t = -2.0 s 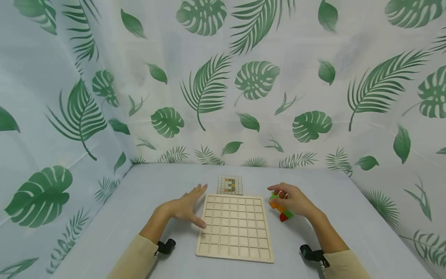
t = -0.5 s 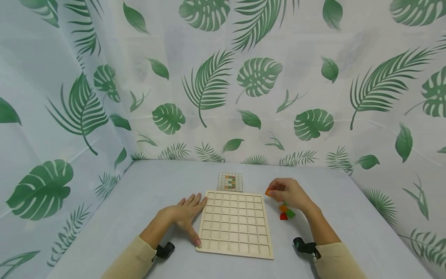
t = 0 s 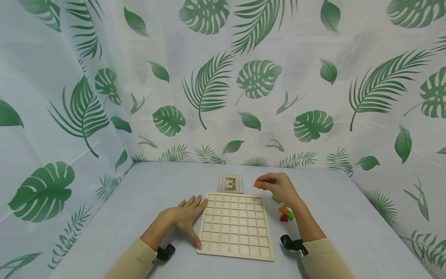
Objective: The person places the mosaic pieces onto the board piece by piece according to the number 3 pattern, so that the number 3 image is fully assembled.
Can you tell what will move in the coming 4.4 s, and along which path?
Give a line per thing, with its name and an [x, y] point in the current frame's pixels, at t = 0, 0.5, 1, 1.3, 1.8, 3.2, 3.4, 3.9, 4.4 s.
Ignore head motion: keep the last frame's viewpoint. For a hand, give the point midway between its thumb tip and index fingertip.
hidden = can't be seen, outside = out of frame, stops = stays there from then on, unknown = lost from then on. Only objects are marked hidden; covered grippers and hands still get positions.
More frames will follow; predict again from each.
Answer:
orange square tile: [258, 184] [248, 179] [234, 186] [231, 190] [229, 198] [226, 205] stops
right hand: [265, 182] [256, 176] [242, 184] [240, 187] [236, 196] [233, 202] [234, 202] [247, 192] [273, 184]

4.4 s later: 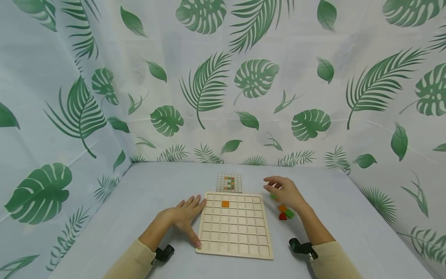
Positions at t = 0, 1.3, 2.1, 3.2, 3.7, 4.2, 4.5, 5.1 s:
green square tile: [274, 196] [274, 195] [273, 196] [266, 191] [257, 183] [240, 183] [236, 190] [233, 201]
right hand: [271, 183] [279, 194] [278, 196] [273, 189] [264, 180] [249, 181] [244, 187] [241, 197]

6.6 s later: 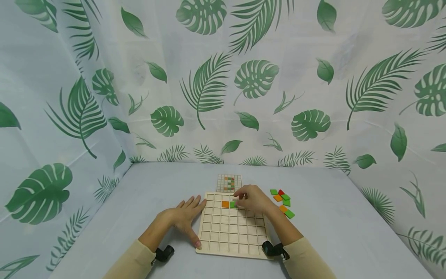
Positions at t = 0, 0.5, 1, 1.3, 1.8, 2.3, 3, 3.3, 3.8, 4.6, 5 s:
red quarter-circle tile: [281, 192] [281, 192] [281, 192] [281, 192] [281, 192] [281, 191] [281, 191] [282, 190] [280, 183] [265, 181] [257, 182]
right hand: [242, 199] [266, 184] [278, 183] [281, 186] [284, 190] [285, 191] [285, 192] [285, 193] [283, 185] [269, 181] [263, 184]

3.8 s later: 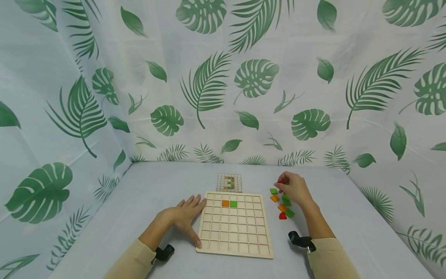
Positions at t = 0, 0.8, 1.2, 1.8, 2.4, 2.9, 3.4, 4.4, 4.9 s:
red quarter-circle tile: [280, 182] [265, 180] [257, 181] [249, 187] [244, 195] [242, 201] stops
right hand: [283, 184] [269, 180] [263, 183] [255, 186] [249, 192] [248, 198] [247, 201] [247, 203] [247, 206]

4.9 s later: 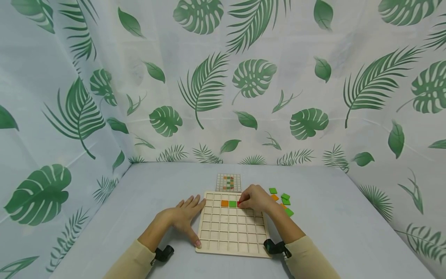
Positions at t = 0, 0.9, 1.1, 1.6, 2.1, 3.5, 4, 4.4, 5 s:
right hand: [246, 205] [253, 190] [258, 187] [268, 184] [274, 183] [277, 191] stops

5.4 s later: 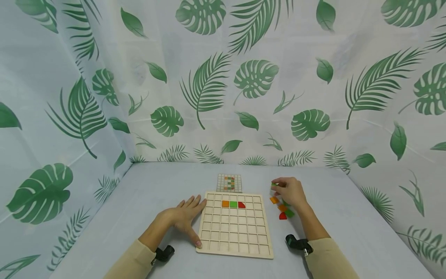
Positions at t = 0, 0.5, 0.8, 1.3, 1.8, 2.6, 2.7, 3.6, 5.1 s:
green square tile: [275, 185] [260, 189] [254, 191] [249, 196] [244, 204] [242, 212] stops
right hand: [279, 185] [266, 186] [260, 189] [255, 194] [250, 199] [248, 207] [248, 208] [250, 212] [276, 194]

